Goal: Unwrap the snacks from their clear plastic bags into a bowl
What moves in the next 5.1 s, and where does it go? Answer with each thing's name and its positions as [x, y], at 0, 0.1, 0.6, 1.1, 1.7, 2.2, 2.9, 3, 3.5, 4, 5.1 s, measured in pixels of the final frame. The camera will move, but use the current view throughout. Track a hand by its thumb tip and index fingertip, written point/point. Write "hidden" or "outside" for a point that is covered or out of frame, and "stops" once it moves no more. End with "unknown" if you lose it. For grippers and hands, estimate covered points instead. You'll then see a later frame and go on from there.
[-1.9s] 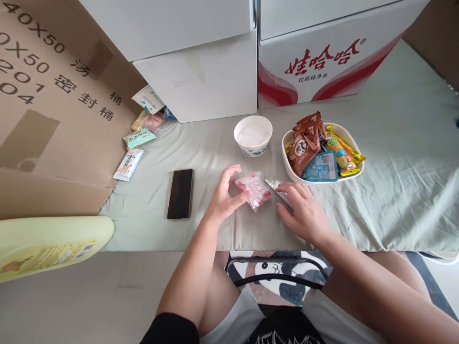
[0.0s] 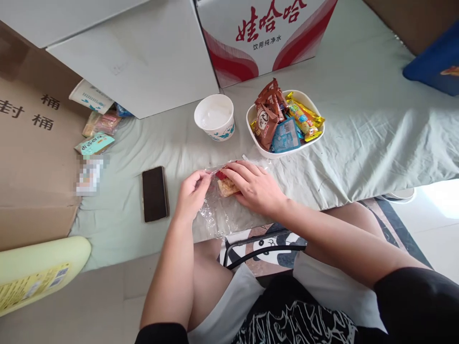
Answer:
pastry in red and orange printed packet: [227, 183] [229, 183] [236, 172] [266, 147] [312, 109] [302, 120] stops
clear plastic wrap: [221, 205] [224, 205] [226, 198] [237, 193] [240, 191] [239, 195] [239, 197] [235, 197] [234, 193] [245, 186] [240, 174]
left hand: [214, 174]/[212, 179] [211, 169]/[208, 178] [207, 163]/[203, 172] [207, 165]/[203, 174] [213, 165]/[208, 175] [211, 168]/[206, 176] [216, 171]/[208, 182] [211, 177]/[203, 190] [211, 182]/[197, 171] [213, 177]/[207, 175] [194, 166]/[189, 168]
right hand: [238, 187]/[220, 174] [237, 190]/[222, 172] [238, 184]/[230, 166] unknown

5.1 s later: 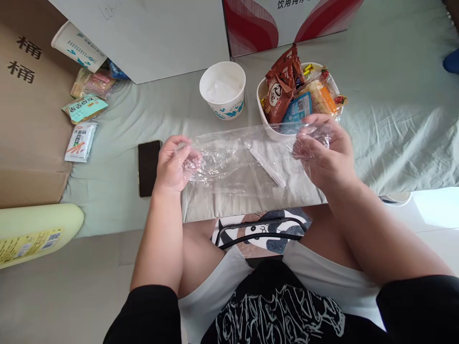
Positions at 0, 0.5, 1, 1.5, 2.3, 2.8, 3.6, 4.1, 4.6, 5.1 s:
clear plastic wrap: [244, 156] [242, 164] [236, 172] [236, 207] [238, 175] [240, 168] [248, 161] [243, 172] [251, 174] [249, 171]
left hand: [193, 142]/[187, 144] [187, 143]/[181, 148] [172, 136]/[179, 150] [213, 182]/[229, 162] [223, 156]/[214, 144] [196, 138]/[195, 137] [247, 172]/[225, 127] [240, 160]/[236, 156] [228, 156]/[220, 160] [225, 149]/[219, 160]
right hand: [296, 135]/[300, 126] [295, 140]/[298, 147] [342, 142]/[309, 180] [256, 171]/[254, 155] [244, 183]/[246, 185] [242, 172]/[250, 172] [255, 162]/[257, 162] [251, 160]/[257, 161] [262, 151]/[265, 150] [259, 160]/[263, 149]

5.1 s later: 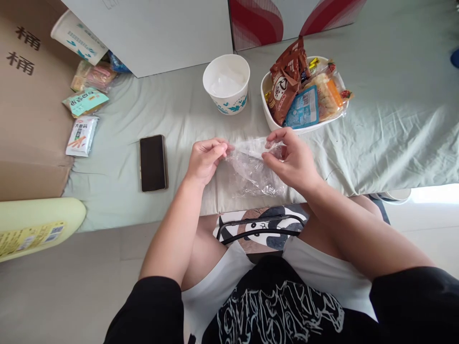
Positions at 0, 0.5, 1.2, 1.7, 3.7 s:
clear plastic wrap: [252, 166] [244, 152] [246, 153] [247, 145] hidden
left hand: [229, 144]/[222, 155] [229, 148]/[222, 125] [226, 147]/[223, 144] [214, 142]/[205, 132] unknown
right hand: [262, 155]/[266, 144] [258, 150]/[263, 137] [266, 146]/[266, 141] [263, 147]/[277, 134] [269, 143]/[260, 147]

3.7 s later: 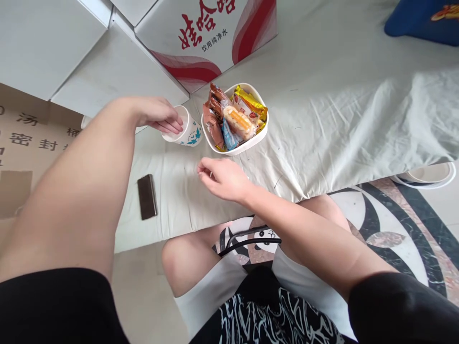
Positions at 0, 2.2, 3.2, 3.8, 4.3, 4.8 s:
white spicy strip snack packets: hidden [113, 188] [155, 169] [176, 176] [159, 175] [195, 182]
clear plastic wrap: hidden [132, 176] [158, 170] [178, 174] [162, 175] [193, 181]
white utility knife: hidden [182, 202] [206, 181] [187, 185] [215, 174] [210, 175]
right hand: [201, 174]/[199, 178] [134, 182]/[133, 172] [212, 187]/[216, 184] [190, 193]/[202, 185] [222, 182]/[225, 173] [207, 198]/[196, 185]

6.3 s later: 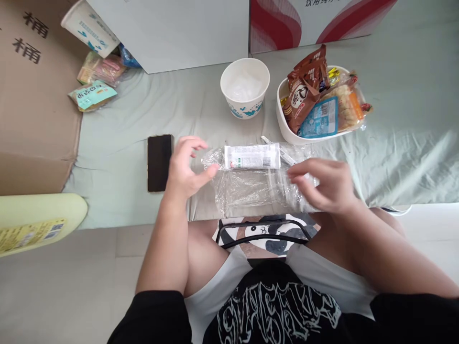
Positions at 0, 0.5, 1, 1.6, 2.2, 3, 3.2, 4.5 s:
white spicy strip snack packets: [252, 157] [251, 154] [254, 157] [269, 146] hidden [355, 74] [349, 70] [354, 87]
clear plastic wrap: [252, 183] [244, 187] [243, 185] [267, 179] [277, 168] [281, 167] [279, 168] [234, 197]
left hand: [217, 165]/[206, 155] [220, 144]/[218, 152] [231, 140]/[220, 148] [254, 129]/[239, 140] [249, 133]/[234, 139] [260, 136]/[241, 138] [260, 137]/[242, 138] unknown
right hand: [290, 176]/[284, 178] [264, 176]/[251, 166] [259, 172]/[250, 152] [272, 161]/[260, 140] outside/[455, 8] [354, 92]/[350, 71] [349, 95]/[346, 70] [274, 173]/[270, 158]

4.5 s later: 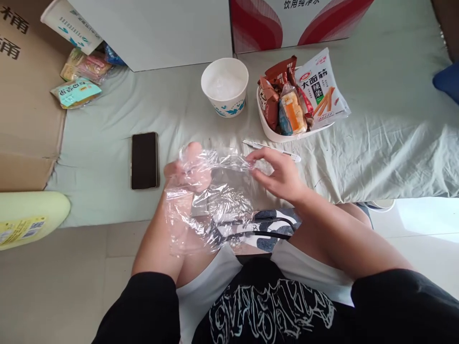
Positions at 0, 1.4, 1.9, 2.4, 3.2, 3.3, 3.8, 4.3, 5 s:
clear plastic wrap: [212, 194] [238, 169] [240, 169] [245, 157] [287, 187] [301, 194] [230, 196] [235, 163] [233, 150]
right hand: [250, 171]/[247, 156] [290, 140]/[291, 141] [284, 143]/[297, 128] [312, 130]/[312, 130] [328, 133]/[298, 157] [294, 135]/[279, 164] [239, 195]/[248, 194] [248, 154]/[255, 158] [254, 144]/[264, 121]

